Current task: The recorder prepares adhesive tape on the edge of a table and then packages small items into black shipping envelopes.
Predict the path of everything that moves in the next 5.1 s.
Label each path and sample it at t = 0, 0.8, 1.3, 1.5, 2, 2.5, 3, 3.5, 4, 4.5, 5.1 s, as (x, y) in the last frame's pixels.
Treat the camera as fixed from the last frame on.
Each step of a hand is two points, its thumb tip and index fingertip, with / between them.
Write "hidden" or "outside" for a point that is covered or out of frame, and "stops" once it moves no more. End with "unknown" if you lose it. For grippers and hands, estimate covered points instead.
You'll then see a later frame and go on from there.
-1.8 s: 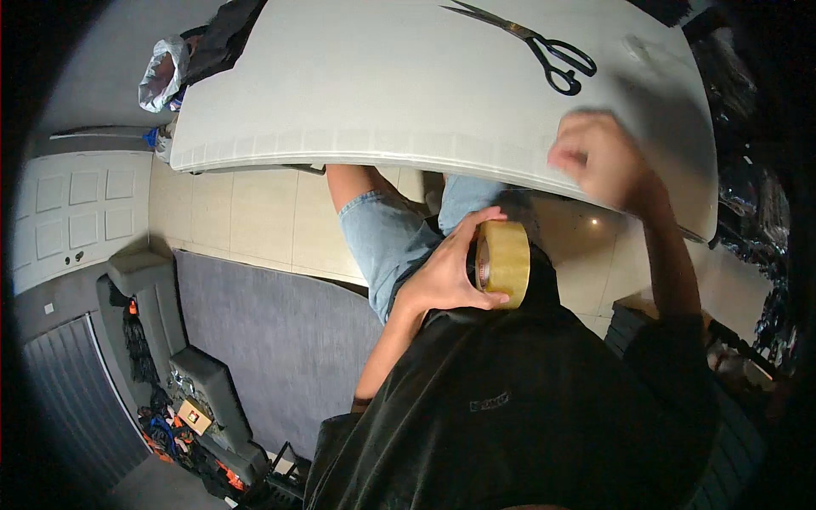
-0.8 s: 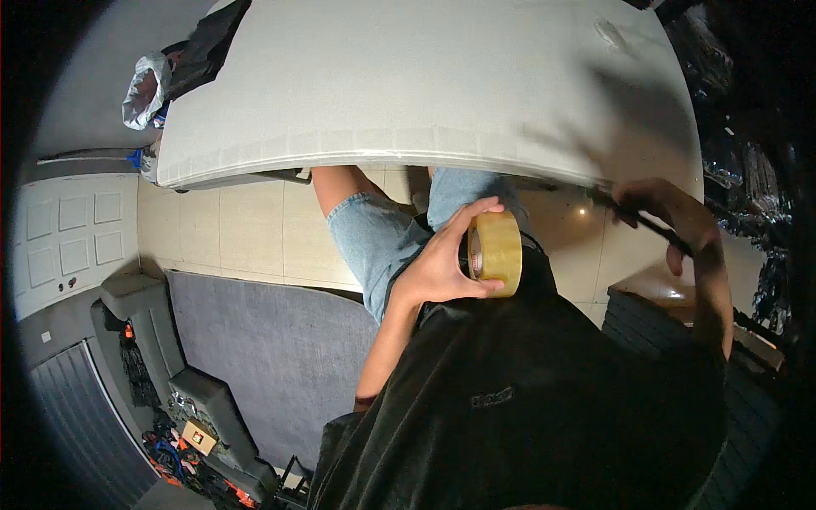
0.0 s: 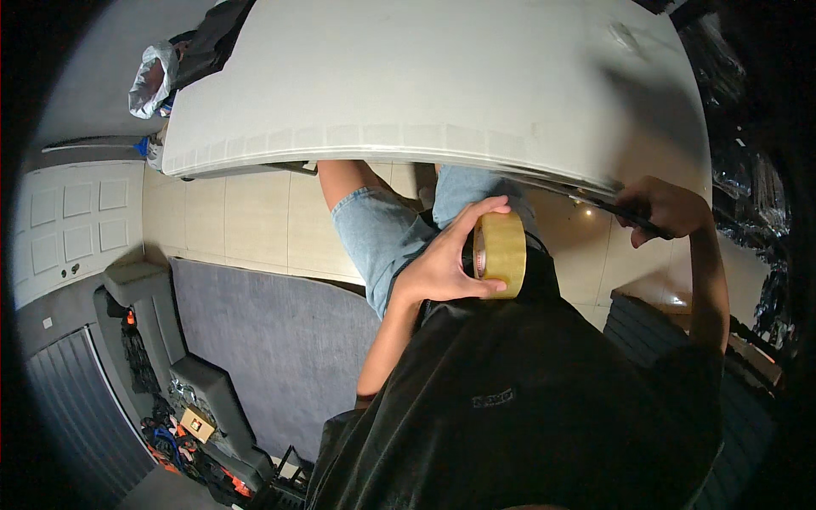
roll of clear packing tape: (501, 255) (498, 259) (495, 259) (494, 258) (498, 258) (526, 257) (528, 258) (527, 259) (526, 259) stops
black-handled scissors: (599, 204) (591, 199) (567, 69) (552, 38) (560, 38) stops
left hand: (499, 289)/(503, 199) (497, 294)/(504, 208) (493, 295)/(500, 213) (494, 293)/(500, 211) (497, 298)/(504, 208) (527, 275)/(513, 209) (534, 278)/(516, 210) (533, 278)/(516, 211) (531, 278)/(513, 209) (533, 278)/(517, 210) (528, 278)/(528, 200)
right hand: (628, 258)/(631, 226) (625, 250)/(633, 219) (612, 111)/(604, 86) (587, 75)/(580, 55) (515, 219)/(524, 210) (586, 202)/(597, 199) (549, 143)/(558, 142) (547, 145)/(557, 144) (543, 141)/(557, 128) (573, 154)/(593, 122) (591, 74)/(582, 51)

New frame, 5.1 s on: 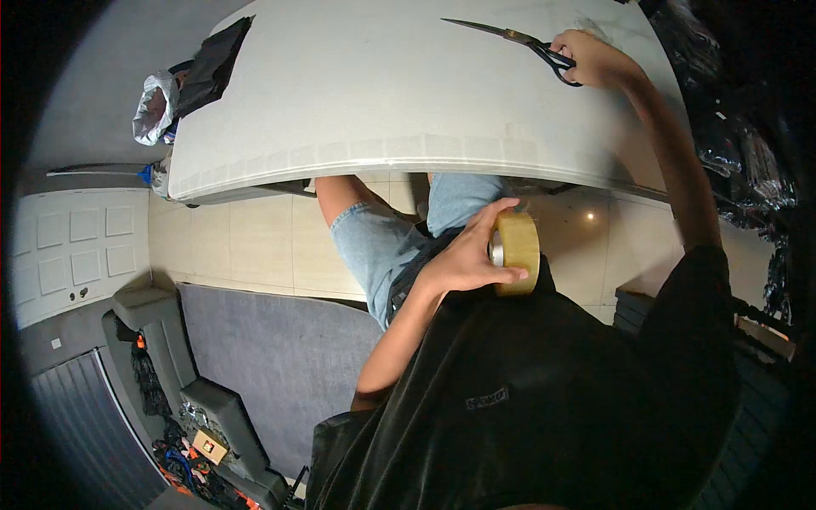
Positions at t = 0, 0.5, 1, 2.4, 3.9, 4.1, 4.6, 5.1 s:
roll of clear packing tape: (515, 252) (515, 252) (515, 253) (508, 259) (533, 255) stops
black-handled scissors: (527, 41) (616, 111) (615, 209) (607, 113) (585, 62) stops
left hand: (520, 277)/(513, 202) (519, 278)/(517, 198) (517, 280)/(519, 204) (508, 288)/(511, 215) (535, 277)/(529, 212) (534, 273)/(529, 210) stops
right hand: (563, 72)/(552, 52) (645, 164)/(626, 164) (647, 230)/(648, 239) (637, 167)/(626, 149) (579, 167)/(594, 164) (562, 155)/(575, 150) (558, 155)/(570, 149) (558, 153)/(571, 137)

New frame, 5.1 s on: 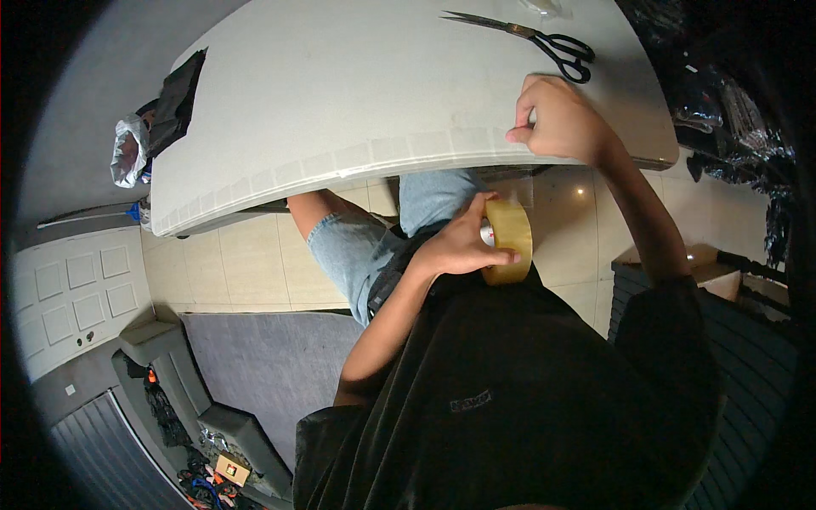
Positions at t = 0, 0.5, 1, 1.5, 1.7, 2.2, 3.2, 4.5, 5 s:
roll of clear packing tape: (509, 240) (509, 239) (508, 240) (508, 239) (510, 240) (506, 241) (509, 246) (510, 239) (556, 252)
black-handled scissors: (530, 33) (530, 33) (533, 34) (573, 52) (617, 104) (613, 199) (600, 187) (597, 56) (597, 56)
left hand: (514, 259)/(497, 196) (512, 258)/(493, 194) (511, 262)/(511, 193) (513, 263)/(523, 185) (514, 265)/(524, 188) (511, 266)/(521, 195) (510, 270)/(523, 205) (507, 273)/(520, 199) (565, 260)/(557, 212)
right hand: (518, 134)/(528, 114) (509, 143)/(532, 122) (568, 61)/(562, 41) (597, 82)/(592, 84) (634, 164)/(618, 156) (658, 253)/(650, 225) (643, 228)/(639, 208) (555, 209)/(558, 210) (594, 156)/(603, 156)

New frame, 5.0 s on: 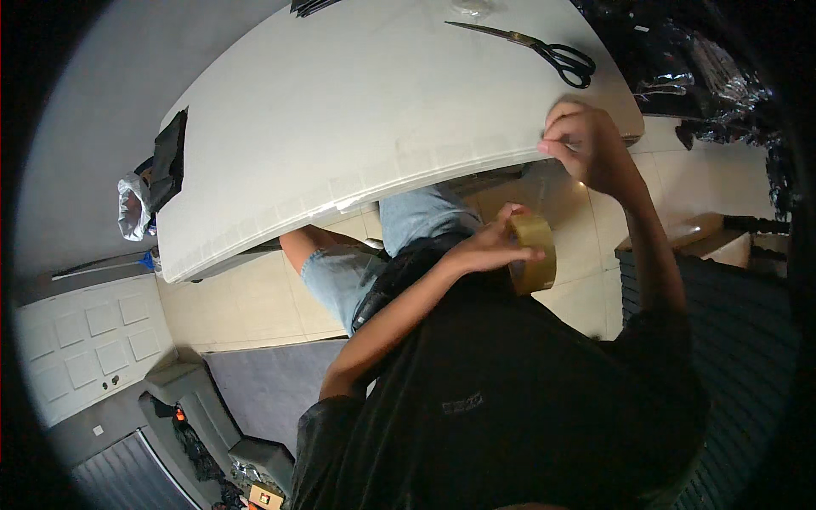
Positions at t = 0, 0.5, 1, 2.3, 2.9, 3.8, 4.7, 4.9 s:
roll of clear packing tape: (533, 252) (541, 239) (545, 240) (544, 235) (542, 234) (541, 230) (525, 259) (518, 263)
black-handled scissors: (533, 43) (533, 43) (533, 43) (533, 43) (533, 46) (622, 175) (609, 156) (592, 88)
left hand: (541, 259)/(530, 212) (550, 247)/(536, 200) (553, 244)/(537, 199) (552, 245)/(538, 195) (549, 249)/(542, 193) (543, 247)/(543, 191) (529, 283)/(535, 218) (521, 290)/(527, 224)
right hand: (544, 148)/(553, 145) (536, 136)/(544, 132) (527, 133)/(549, 128) (546, 130)/(584, 106) (573, 76)/(563, 60) (665, 217)/(647, 193) (647, 187)/(639, 170) (623, 123)/(617, 117)

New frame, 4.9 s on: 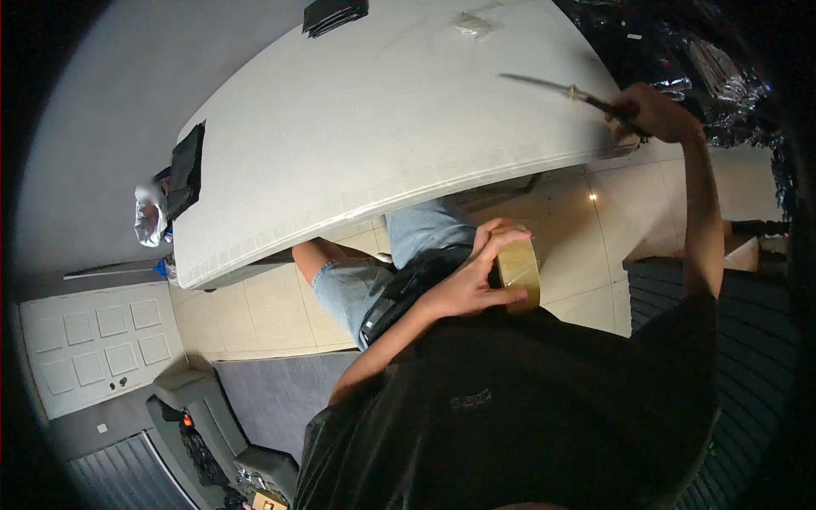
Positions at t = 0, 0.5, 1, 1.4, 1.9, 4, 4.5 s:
roll of clear packing tape: (518, 272) (481, 259) (466, 252) (442, 114) (459, 42) (439, 43) (439, 43)
black-handled scissors: (587, 98) (564, 68) stops
left hand: (521, 298)/(526, 234) (502, 295)/(483, 224) (492, 279)/(463, 198) (472, 158)/(427, 67) (460, 75)/(417, 32) (389, 303)/(392, 294) (338, 285)/(357, 290)
right hand: (619, 132)/(614, 126) (514, 164)/(509, 150) (472, 207)/(458, 194) (446, 68)/(443, 57) (459, 51)/(447, 15) (438, 199)/(445, 200) (450, 214)/(458, 214)

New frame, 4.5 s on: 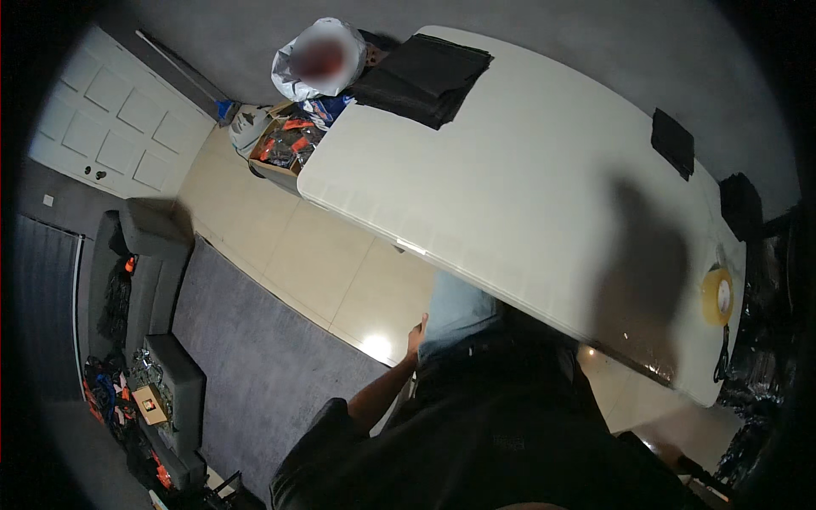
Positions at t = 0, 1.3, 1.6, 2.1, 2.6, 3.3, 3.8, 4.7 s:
black shipping envelope: (433, 68) (433, 68) (438, 75) (446, 79) (496, 73) (558, 129) (546, 157) (548, 164)
left hand: (429, 314)/(433, 325) (407, 63)/(424, 46) (407, 78)/(421, 58) (409, 80)/(436, 64) (461, 48)/(474, 40) (506, 155)/(519, 151) (505, 195)/(506, 185) (506, 185)/(513, 180)
right hand: (576, 343)/(578, 347) (568, 346)/(574, 349) (563, 359)/(569, 362) (559, 377)/(565, 379) (564, 368)/(573, 370) (588, 180)/(587, 171) (574, 163)/(571, 144) (569, 184)/(566, 157)

